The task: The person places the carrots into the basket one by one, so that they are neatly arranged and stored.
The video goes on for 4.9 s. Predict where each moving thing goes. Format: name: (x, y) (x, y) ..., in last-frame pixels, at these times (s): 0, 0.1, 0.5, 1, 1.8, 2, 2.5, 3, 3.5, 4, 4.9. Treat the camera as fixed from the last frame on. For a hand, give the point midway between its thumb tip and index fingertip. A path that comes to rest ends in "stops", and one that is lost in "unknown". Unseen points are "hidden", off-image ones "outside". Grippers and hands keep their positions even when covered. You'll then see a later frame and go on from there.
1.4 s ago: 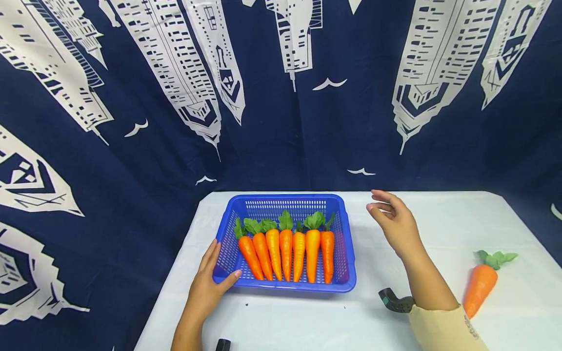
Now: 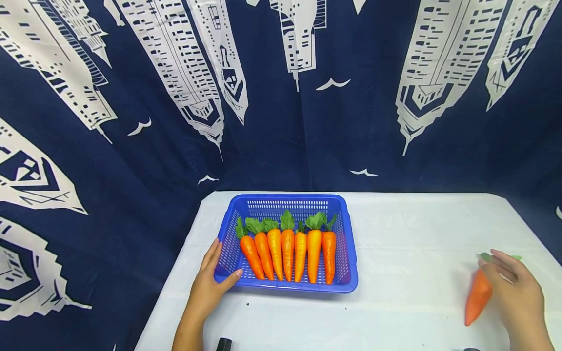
orange carrot with green leaves: (479, 293) (479, 293) (479, 293) (478, 292) (444, 259) (437, 252) (408, 236) (378, 222) (347, 213) (322, 206) (294, 230)
right hand: (498, 254) (504, 259) (501, 274) (491, 274) (457, 236) (449, 230) (418, 213) (385, 198) (353, 192) (327, 186) (298, 214)

